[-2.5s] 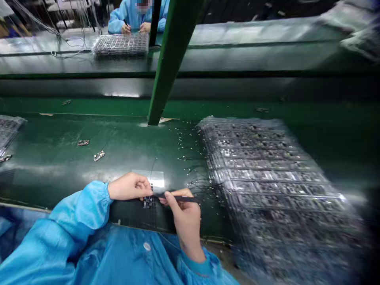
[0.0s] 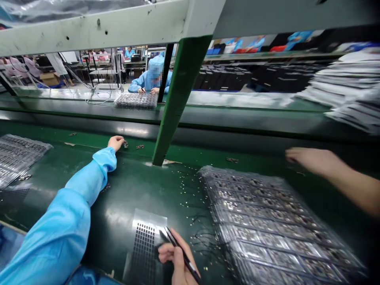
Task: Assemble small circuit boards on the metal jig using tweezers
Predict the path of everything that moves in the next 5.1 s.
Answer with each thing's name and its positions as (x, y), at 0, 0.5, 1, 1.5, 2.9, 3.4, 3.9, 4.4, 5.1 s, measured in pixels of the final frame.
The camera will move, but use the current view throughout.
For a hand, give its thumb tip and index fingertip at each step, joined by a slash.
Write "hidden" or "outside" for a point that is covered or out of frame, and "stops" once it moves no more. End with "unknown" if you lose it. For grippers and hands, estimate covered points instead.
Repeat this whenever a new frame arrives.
black tweezers: (183, 256) (185, 256) (173, 254) (174, 251) (173, 250) (186, 253) (183, 253) (183, 257) (181, 257)
small circuit board with wire: (125, 145) (106, 149) stops
small circuit board with wire: (140, 147) (143, 178) (148, 242) (148, 235) (149, 239) (148, 246) (148, 251) stops
left hand: (126, 140)/(126, 139) (137, 142)/(139, 142) (144, 239)/(147, 245) (149, 220)/(146, 223) (154, 233)/(152, 236) (152, 237)/(152, 241) (152, 243)/(152, 246) stops
right hand: (180, 244)/(170, 231) (181, 243)/(171, 231) (153, 246)/(160, 227) (155, 237)/(162, 226) (154, 237)/(162, 227) (177, 242)/(173, 238) (168, 243)/(172, 250) (168, 243)/(172, 254) (168, 243)/(172, 254)

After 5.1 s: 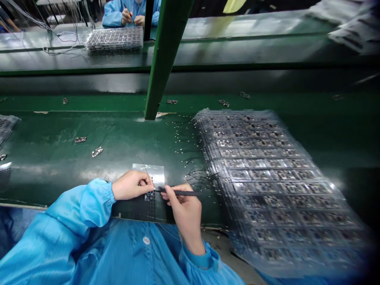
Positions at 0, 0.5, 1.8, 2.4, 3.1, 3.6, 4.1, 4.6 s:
small circuit board with wire: (149, 195) (149, 194) (149, 194) (149, 195) (150, 195) (149, 187) stops
left hand: (153, 188)/(152, 190) (155, 187)/(150, 188) (154, 184)/(150, 188) (155, 185)/(150, 188) (155, 187)/(151, 188) (153, 180)/(150, 183) (152, 182)/(153, 184) (153, 184)/(153, 177)
right hand: (166, 185)/(170, 192) (171, 184)/(172, 189) (167, 185)/(169, 190) (167, 185)/(170, 191) (167, 185)/(170, 191) (164, 182)/(161, 173) (155, 185)/(159, 177) (156, 186)/(159, 175)

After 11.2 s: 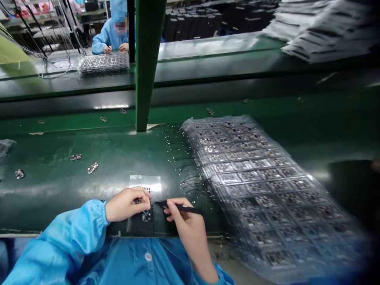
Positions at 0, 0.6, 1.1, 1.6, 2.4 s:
left hand: (150, 206)/(147, 211) (150, 206)/(147, 210) (150, 206)/(147, 210) (149, 200)/(145, 202) (148, 200)/(145, 204)

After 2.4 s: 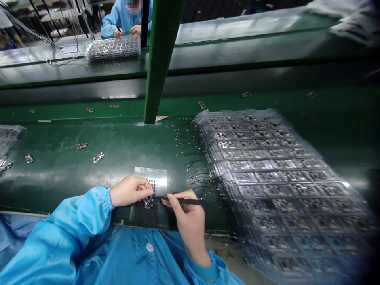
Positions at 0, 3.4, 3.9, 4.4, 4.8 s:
black tweezers: (180, 200) hidden (178, 200) (175, 200) (172, 201)
small circuit board with wire: (148, 202) (143, 208) (148, 204) (149, 204) (151, 201)
left hand: (153, 193)/(149, 196) (160, 200)/(157, 185) (156, 198)/(156, 185) (155, 199)/(157, 187) (154, 200)/(160, 190)

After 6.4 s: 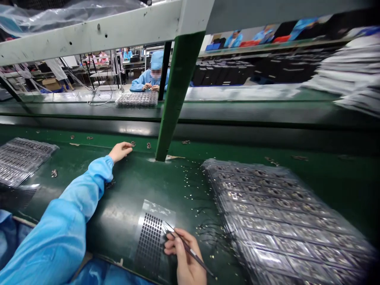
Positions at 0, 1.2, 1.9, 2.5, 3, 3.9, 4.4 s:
black tweezers: (188, 248) (190, 247) (177, 243) (180, 242) (180, 242) (181, 238) (179, 238)
small circuit board with wire: (132, 144) (123, 145) stops
small circuit board with wire: (110, 184) (165, 227) (155, 230) (156, 230) (157, 230) (157, 233) (156, 234)
left hand: (133, 150)/(132, 147) (162, 222)/(161, 222) (159, 222)/(158, 224) (158, 220)/(157, 222) (158, 222)/(156, 223) stops
right hand: (177, 236)/(174, 231) (169, 232)/(177, 232) (159, 233)/(167, 235) (160, 231)/(169, 234) (162, 232)/(170, 234) (161, 228)/(172, 230) (161, 229)/(169, 230)

